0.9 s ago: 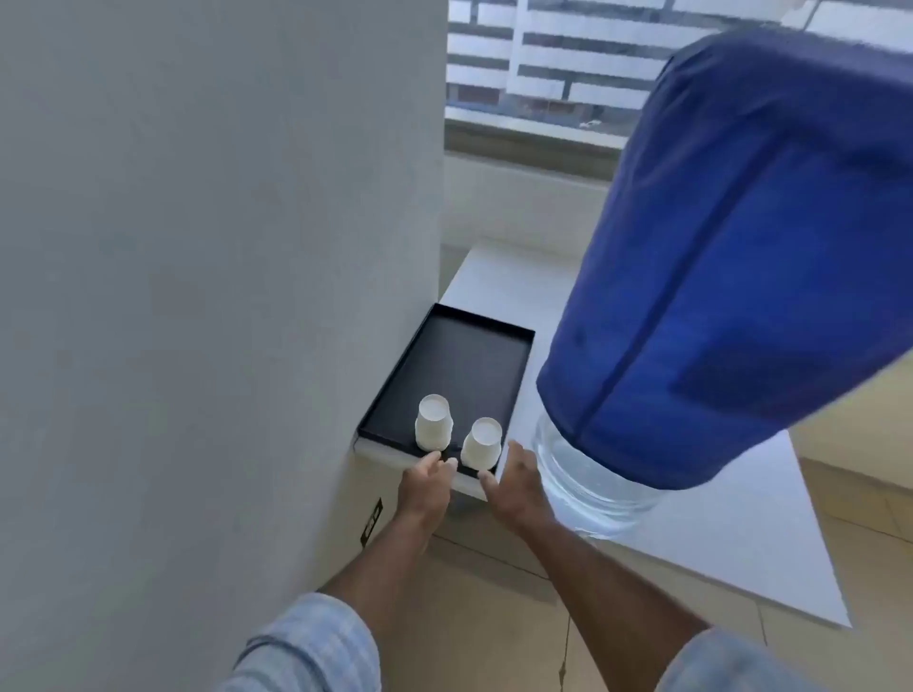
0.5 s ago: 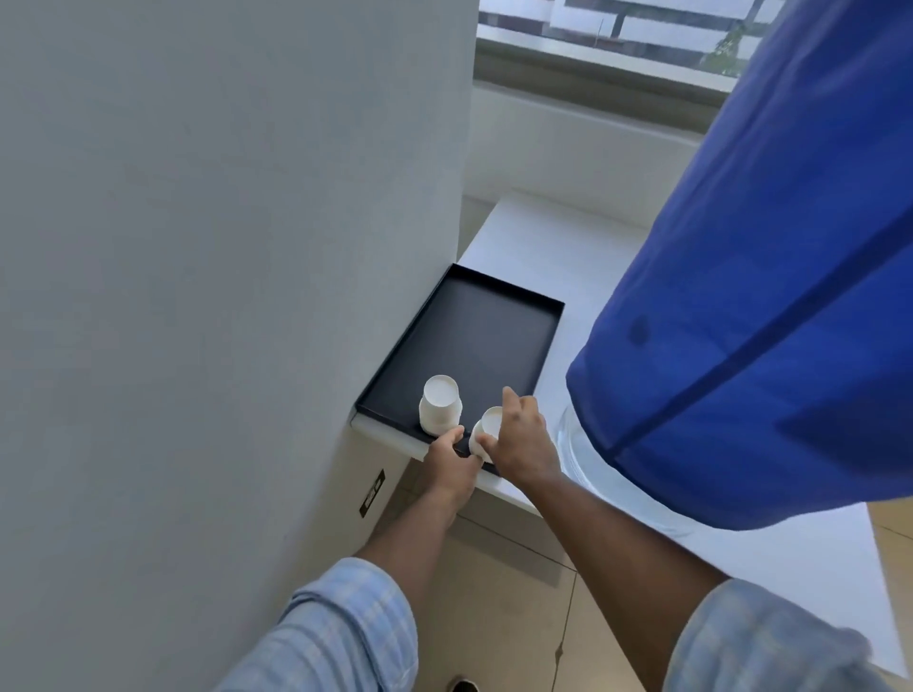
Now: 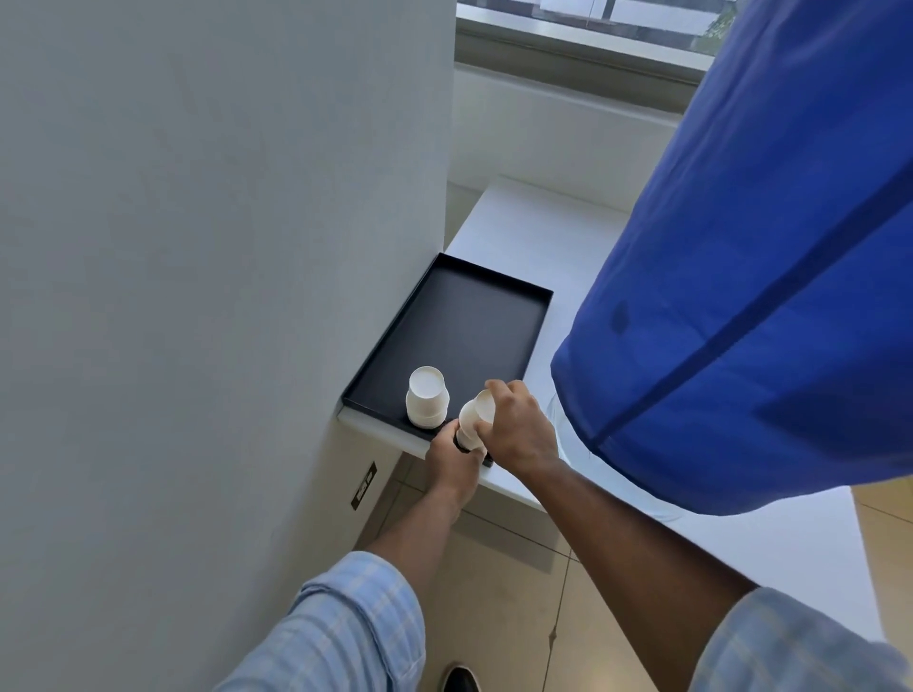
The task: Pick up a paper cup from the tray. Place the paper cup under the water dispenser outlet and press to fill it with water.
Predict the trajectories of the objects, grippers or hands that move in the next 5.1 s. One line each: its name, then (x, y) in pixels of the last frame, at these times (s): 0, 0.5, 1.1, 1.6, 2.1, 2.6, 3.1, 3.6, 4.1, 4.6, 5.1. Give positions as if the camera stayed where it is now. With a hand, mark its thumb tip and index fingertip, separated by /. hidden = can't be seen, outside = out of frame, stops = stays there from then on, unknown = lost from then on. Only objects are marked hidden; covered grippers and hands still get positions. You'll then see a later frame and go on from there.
white paper cup: (478, 418) (498, 421) (540, 564) (576, 612) (599, 581) (593, 567) stops
left hand: (481, 447)/(484, 437) (469, 459)/(475, 446) (545, 552)/(517, 498) (564, 580)/(570, 596) (584, 569)/(592, 588) (600, 562)/(601, 574) (592, 558)/(591, 561) (601, 553)/(603, 547) (605, 549)/(604, 548) stops
right hand: (480, 421)/(490, 390) (497, 450)/(518, 411) (516, 592)/(556, 558) (541, 618)/(584, 606) (572, 599)/(603, 576) (572, 578)/(597, 557) (571, 586)/(595, 561) (570, 584)/(596, 559) stops

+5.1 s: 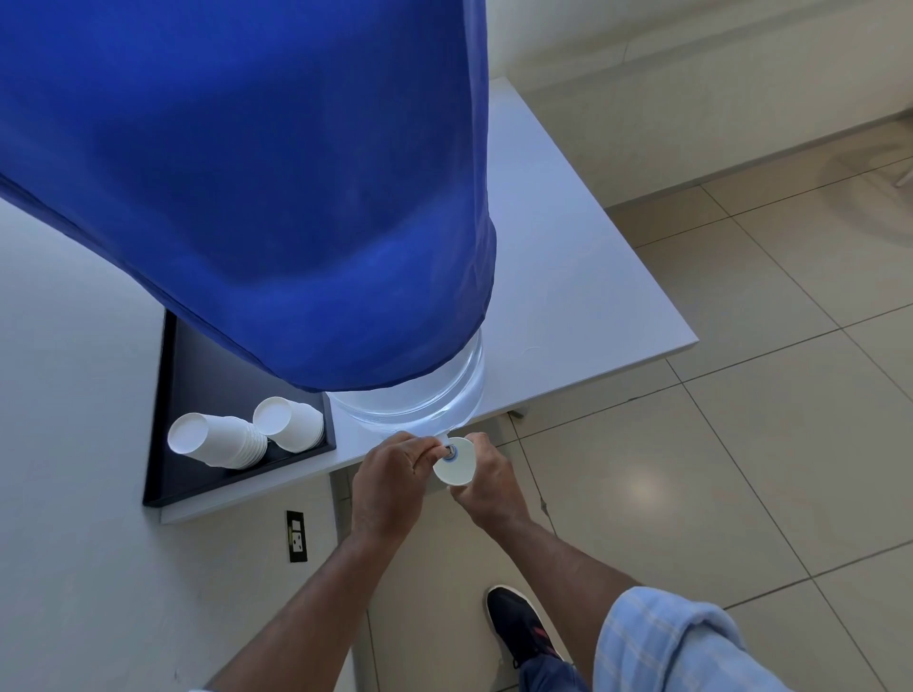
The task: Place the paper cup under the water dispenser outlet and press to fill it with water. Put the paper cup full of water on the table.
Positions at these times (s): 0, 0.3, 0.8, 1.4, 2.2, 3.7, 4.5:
white paper cup: (455, 462) (455, 463) (456, 465) (455, 466) (460, 463) (544, 377) (535, 343)
left hand: (439, 443)/(443, 444) (437, 449)/(439, 440) (439, 444)/(441, 435) (441, 450)/(442, 440) (442, 476)/(443, 460) (455, 484)/(441, 454) (450, 484)/(442, 456)
right hand: (449, 482)/(460, 450) (450, 482)/(461, 449) (449, 482)/(461, 449) (447, 484)/(462, 449) (441, 479)/(460, 450) (523, 396)/(557, 363) (519, 362)/(548, 332)

